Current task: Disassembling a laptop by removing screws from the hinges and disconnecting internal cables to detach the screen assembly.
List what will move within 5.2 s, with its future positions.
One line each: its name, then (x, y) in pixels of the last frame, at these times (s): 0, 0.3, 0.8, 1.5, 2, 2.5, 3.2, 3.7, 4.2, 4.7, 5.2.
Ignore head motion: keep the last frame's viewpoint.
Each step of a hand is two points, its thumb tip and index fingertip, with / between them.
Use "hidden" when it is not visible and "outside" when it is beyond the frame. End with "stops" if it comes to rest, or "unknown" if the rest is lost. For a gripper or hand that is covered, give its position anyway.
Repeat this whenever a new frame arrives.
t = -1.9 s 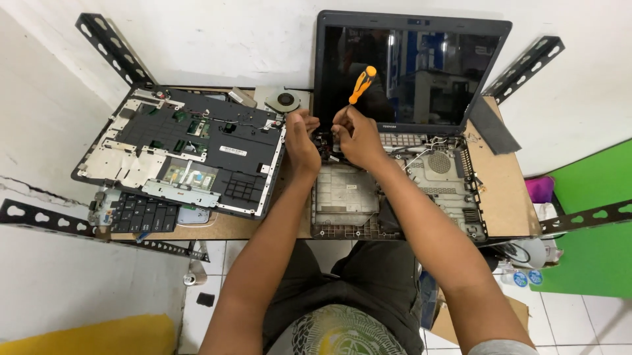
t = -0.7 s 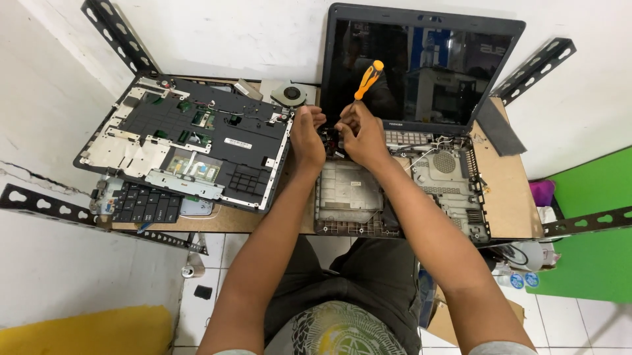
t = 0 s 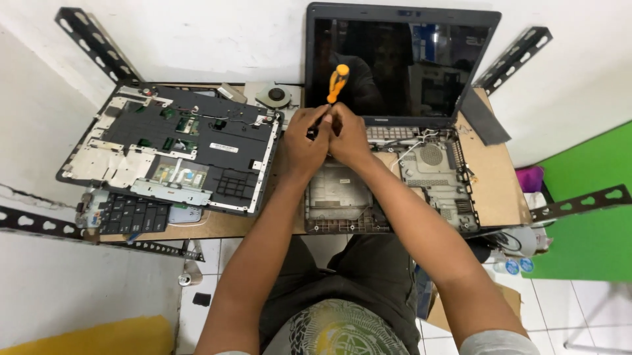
orange-handled screwdriver: (334, 95) (331, 99) (330, 98) (328, 101) (331, 101) (330, 101) (328, 100) (329, 101) (326, 103) stops
left hand: (326, 115)/(329, 105) (328, 115)/(327, 114) (328, 115)/(326, 118) (328, 115)/(327, 117) (332, 115)/(326, 120) (333, 115)/(324, 119) (326, 114)/(327, 112) (325, 112)/(327, 114) (327, 114)/(324, 122) (326, 110)/(317, 119) (323, 111)/(323, 112)

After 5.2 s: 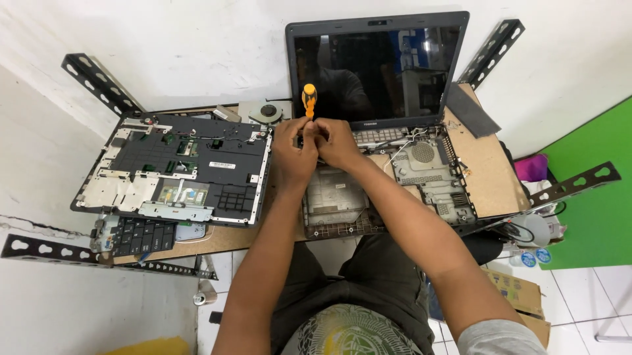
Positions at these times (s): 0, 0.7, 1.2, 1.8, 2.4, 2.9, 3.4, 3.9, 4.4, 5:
orange-handled screwdriver: (310, 110) (312, 114) (313, 110) (312, 111) (320, 100) (349, 78) (405, 52) (493, 41) (533, 65) (521, 73)
left hand: (310, 121)/(310, 121) (318, 120)/(311, 122) (315, 121)/(312, 121) (313, 122)/(313, 121) (299, 118)/(304, 120) (295, 122)/(301, 122) (316, 135)/(318, 131) (322, 138)/(322, 135) stops
right hand: (316, 133)/(310, 139) (313, 134)/(311, 140) (312, 136)/(306, 139) (316, 135)/(308, 140) (311, 136)/(311, 136) (323, 121)/(324, 117) (368, 97)/(369, 89) (439, 82)/(442, 75) (483, 97)/(482, 93) (481, 109)/(478, 107)

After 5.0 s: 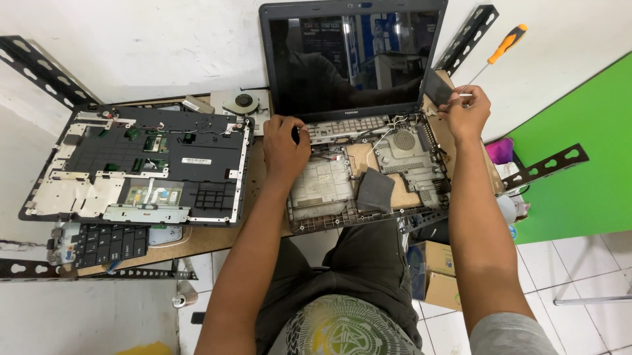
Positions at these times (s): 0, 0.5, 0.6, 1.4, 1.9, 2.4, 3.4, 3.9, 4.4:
orange-handled screwdriver: (495, 57) (502, 55) (511, 52) (309, 71) (300, 91) (299, 93) (287, 96) stops
left hand: (301, 129)/(303, 130) (298, 127)/(301, 127) (291, 123)/(297, 121) (263, 118)/(275, 110) (259, 118)/(274, 112) (261, 119)/(276, 114) (286, 104)/(286, 103) stops
right hand: (458, 94)/(455, 91) (461, 90)/(459, 88) (463, 83)/(463, 83) (294, 114)/(296, 104) (289, 124)/(287, 122) (289, 124)/(286, 124) (284, 119)/(290, 125) (284, 118)/(292, 127) (290, 119)/(293, 129)

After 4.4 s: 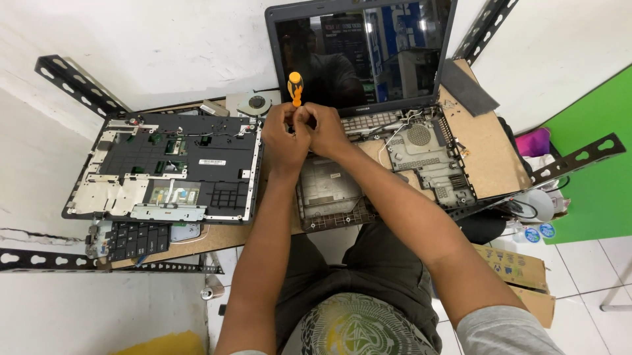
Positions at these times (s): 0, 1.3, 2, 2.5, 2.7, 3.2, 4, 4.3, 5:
orange-handled screwdriver: (296, 99) (296, 103) (296, 104) (296, 109) (293, 108) (294, 108) (297, 107) (310, 96) (313, 83)
left hand: (298, 105)/(296, 109) (298, 109)/(298, 109) (301, 105)/(297, 116) (302, 107)/(301, 113) (298, 110)/(302, 112) (298, 109)/(297, 120) (299, 108)/(301, 114) (278, 113)/(285, 102) (272, 116)/(281, 106)
right hand: (299, 120)/(302, 129) (294, 123)/(294, 127) (300, 124)/(292, 126) (299, 123)/(298, 127) (302, 123)/(297, 128) (298, 124)/(294, 129) (302, 120)/(298, 129) (305, 119)/(300, 123) (305, 116)/(293, 102)

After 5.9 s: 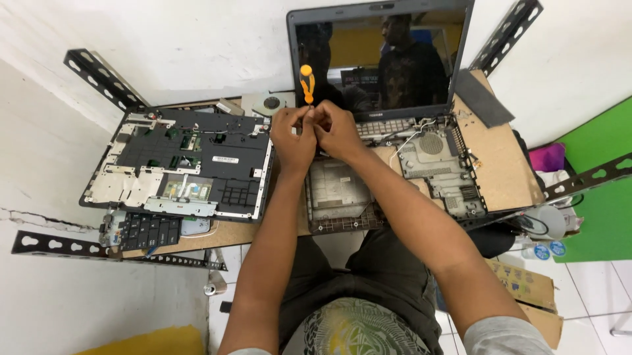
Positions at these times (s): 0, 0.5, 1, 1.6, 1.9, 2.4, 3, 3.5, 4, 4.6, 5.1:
left hand: (309, 108)/(310, 108) (315, 108)/(309, 116) (318, 107)/(310, 112) (313, 108)/(312, 108) (314, 105)/(310, 109) (312, 108)/(318, 109) (316, 106)/(313, 114) (303, 107)/(309, 105) (309, 109)/(313, 105) (316, 107)/(312, 117) (295, 107)/(302, 108)

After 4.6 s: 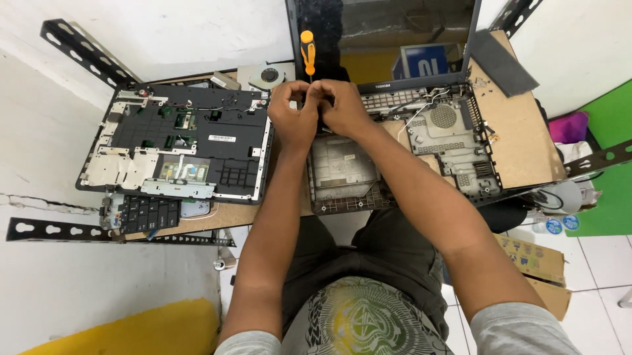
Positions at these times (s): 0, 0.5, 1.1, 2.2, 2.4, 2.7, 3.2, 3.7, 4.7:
orange-handled screwdriver: (310, 66) (314, 55) (323, 46) (329, 54) (323, 57) (313, 70) (318, 70) (313, 71) (322, 38)
left hand: (316, 78)/(312, 90) (294, 80)/(301, 80) (293, 93)/(302, 80) (289, 96)/(301, 87) (301, 89)/(306, 78) (312, 84)/(314, 81) (314, 86)/(313, 81) (316, 86)/(314, 82) (303, 91)/(312, 79)
right hand: (317, 98)/(307, 101) (314, 97)/(308, 97) (320, 94)/(314, 86) (318, 98)/(314, 91) (316, 97)/(311, 94) (317, 101)/(313, 107) (317, 100)/(310, 108) (311, 97)/(318, 108) (319, 88)/(318, 81)

